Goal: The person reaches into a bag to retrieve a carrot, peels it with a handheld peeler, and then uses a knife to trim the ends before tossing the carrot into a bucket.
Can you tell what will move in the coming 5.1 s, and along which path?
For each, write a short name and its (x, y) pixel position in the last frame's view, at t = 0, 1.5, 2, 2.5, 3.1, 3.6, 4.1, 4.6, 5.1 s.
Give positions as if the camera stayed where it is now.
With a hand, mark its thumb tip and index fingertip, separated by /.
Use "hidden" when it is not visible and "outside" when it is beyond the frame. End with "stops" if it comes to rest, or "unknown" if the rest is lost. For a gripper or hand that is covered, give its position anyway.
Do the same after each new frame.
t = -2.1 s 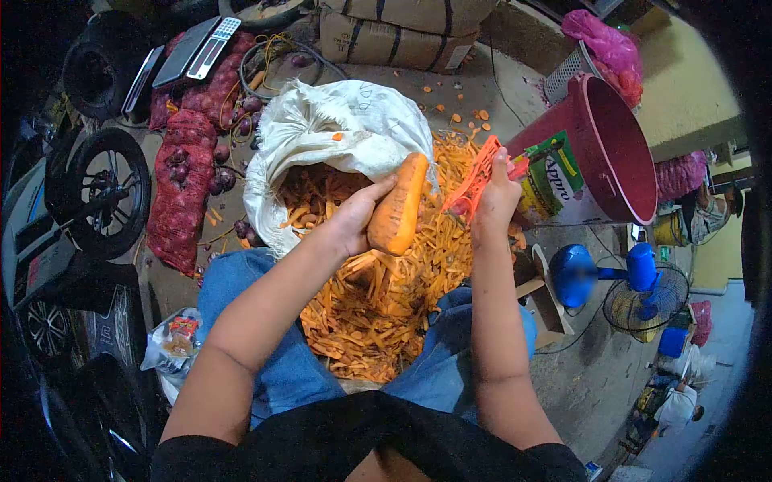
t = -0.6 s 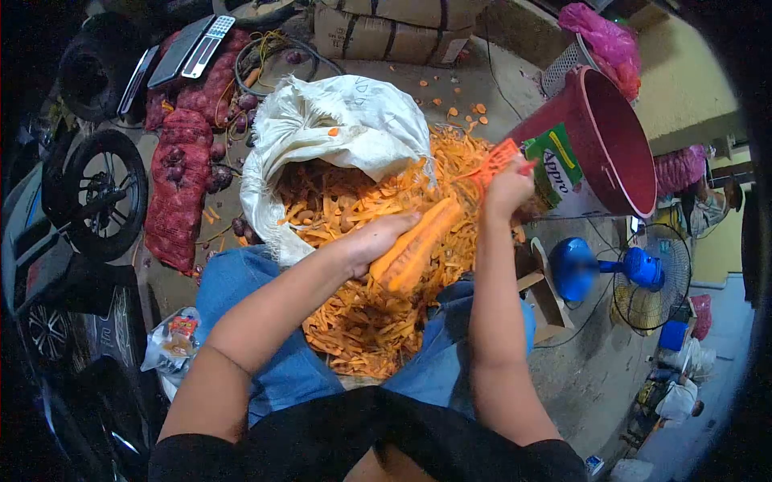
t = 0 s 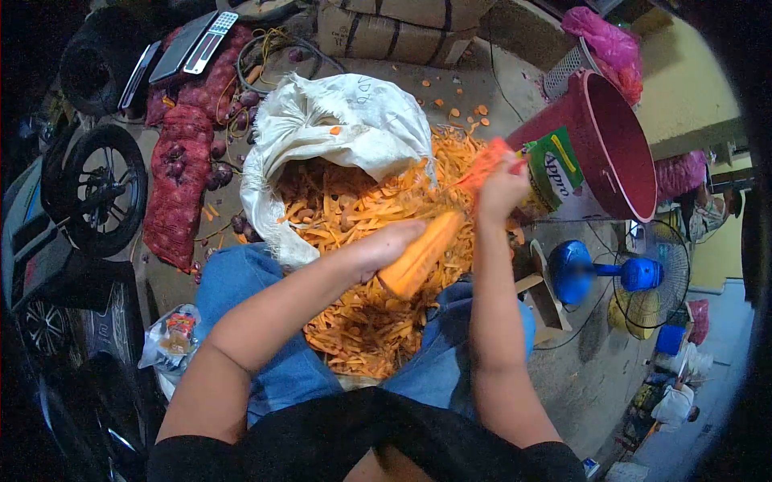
large orange carrot: (420, 255) (423, 244) (406, 221) (398, 211) (391, 203) (394, 204) (401, 207) (418, 265) (385, 202)
orange plastic peeler: (484, 165) (498, 170) (418, 199) (468, 171) (434, 181) (443, 177) (415, 192) (480, 168) (437, 171)
red-handled knife: (520, 164) (536, 170) (461, 170) (518, 161) (488, 150) (498, 157) (464, 161) (513, 166) (491, 145)
left hand: (426, 222)/(438, 231) (421, 210)/(437, 218) (403, 189)/(422, 193) (405, 196)/(410, 186) (388, 176)/(408, 185) (389, 176)/(411, 183) (393, 180)/(417, 190) (421, 225)/(433, 238) (379, 173)/(399, 184)
right hand: (507, 154)/(499, 164) (518, 158)/(506, 169) (450, 161)/(443, 170) (500, 149)/(489, 160) (460, 145)/(451, 162) (476, 148)/(468, 156) (445, 155)/(441, 165) (504, 154)/(500, 164) (467, 138)/(458, 141)

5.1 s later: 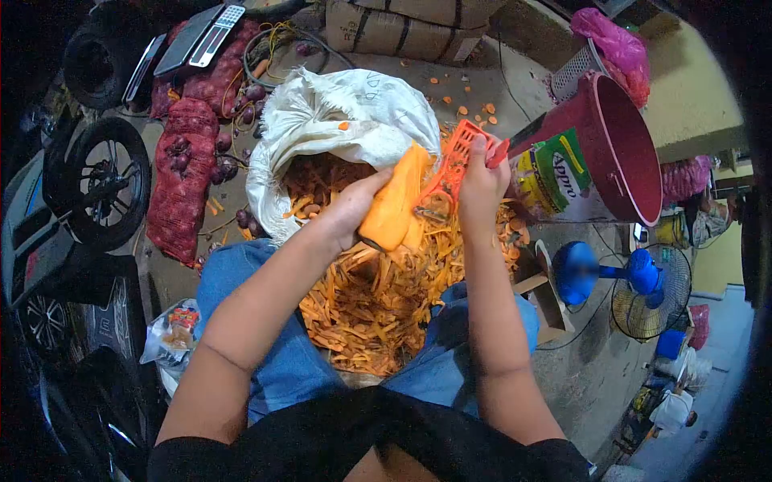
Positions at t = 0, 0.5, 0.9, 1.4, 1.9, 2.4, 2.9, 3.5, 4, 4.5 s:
large orange carrot: (397, 200) (405, 202) (416, 219) (423, 241) (404, 218) (403, 207) (407, 217) (414, 231) (395, 205) (413, 202)
orange plastic peeler: (451, 170) (419, 192) (429, 192) (475, 169) (510, 164) (454, 181) (421, 196) (477, 160) (460, 176) (433, 193)
red-handled knife: (507, 146) (480, 159) (476, 160) (521, 155) (565, 156) (513, 155) (476, 160) (522, 150) (520, 158) (488, 161)
left hand: (392, 171)/(412, 182) (404, 172)/(427, 180) (410, 180)/(431, 192) (422, 202)/(440, 222) (411, 223)/(418, 204) (406, 174)/(423, 185) (406, 179)/(428, 191) (414, 196)/(431, 219) (393, 174)/(412, 186) (409, 176)/(432, 187)
right hand: (482, 138)/(473, 141) (453, 152)/(446, 160) (460, 154)/(458, 171) (502, 147)/(495, 159) (537, 147)/(525, 158) (487, 148)/(475, 163) (457, 152)/(449, 162) (509, 145)/(498, 156) (498, 151)/(490, 162) (462, 161)/(462, 174)

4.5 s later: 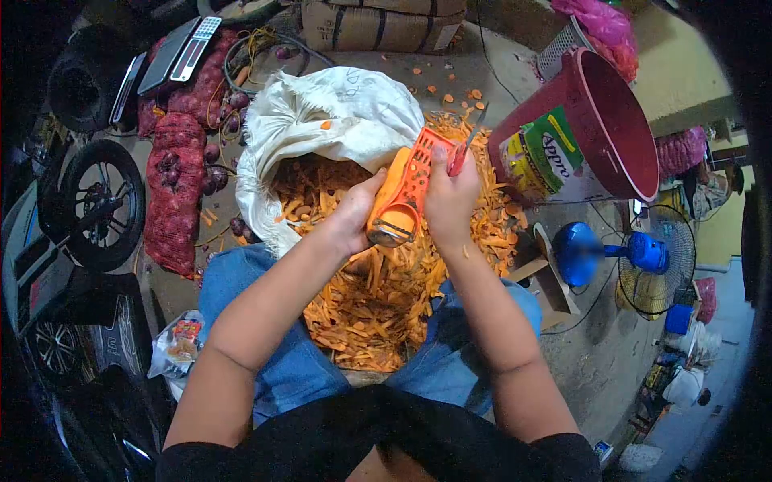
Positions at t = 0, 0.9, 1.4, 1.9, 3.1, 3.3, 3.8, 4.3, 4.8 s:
large orange carrot: (393, 195) (410, 240) (386, 195) (419, 255) (382, 181) (379, 176) (373, 169) (375, 184) (374, 176)
orange plastic peeler: (411, 184) (494, 155) (408, 180) (485, 154) (418, 231) (417, 237) (416, 242) (424, 207) (413, 240)
red-handled knife: (466, 146) (532, 152) (475, 143) (520, 151) (403, 190) (397, 200) (394, 204) (422, 154) (394, 194)
left hand: (386, 170)/(412, 178) (407, 203)/(425, 223) (376, 169)/(406, 177) (408, 206)/(429, 226) (367, 155)/(396, 168) (363, 152)/(393, 163) (356, 146)/(385, 159) (363, 157)/(390, 168) (360, 151)/(387, 160)
right hand: (438, 148)/(441, 162) (514, 140)/(509, 149) (444, 138)/(434, 146) (508, 140)/(507, 149) (414, 206)/(431, 200) (411, 208)/(428, 200) (408, 213)/(421, 201) (428, 175)/(435, 173) (408, 208)/(423, 204)

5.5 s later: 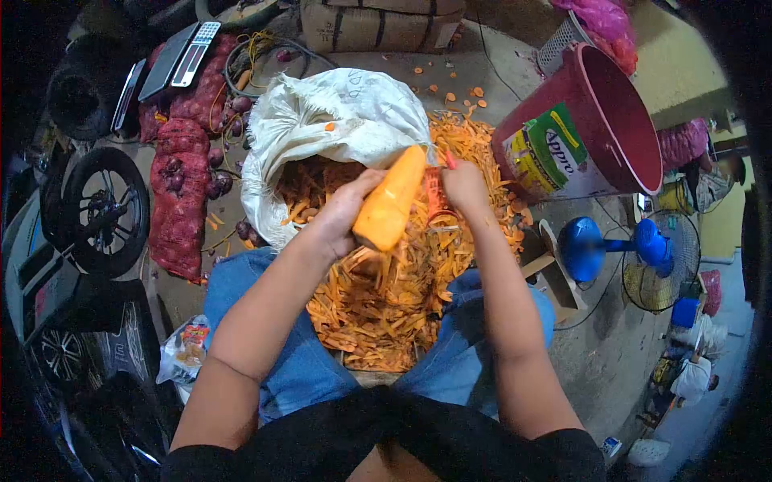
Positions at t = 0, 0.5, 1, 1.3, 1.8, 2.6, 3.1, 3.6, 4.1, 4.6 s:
large orange carrot: (391, 200) (378, 164) (392, 172) (380, 166) (378, 166) (377, 167) (382, 172) (379, 167) (386, 175) (394, 211)
orange plastic peeler: (435, 198) (410, 242) (433, 212) (416, 234) (412, 238) (408, 227) (429, 197) (446, 206) (429, 227) (459, 197)
red-handled knife: (448, 155) (396, 186) (438, 155) (404, 183) (399, 184) (397, 182) (438, 148) (449, 155) (413, 176) (459, 174)
left hand: (385, 175)/(406, 180) (379, 178)/(387, 155) (388, 194)/(399, 164) (375, 187)/(388, 161) (374, 184)/(389, 160) (382, 201)/(392, 166) (373, 201)/(387, 161) (378, 169)/(389, 151) (390, 186)/(399, 166) (392, 226)/(402, 190)
right hand: (442, 173)/(445, 178) (415, 209)/(418, 204) (439, 182)/(442, 186) (420, 197)/(428, 194) (416, 203)/(421, 202) (419, 195)/(425, 193) (433, 166)/(436, 171) (455, 178)/(466, 178) (431, 192)/(443, 188) (460, 176)/(466, 177)

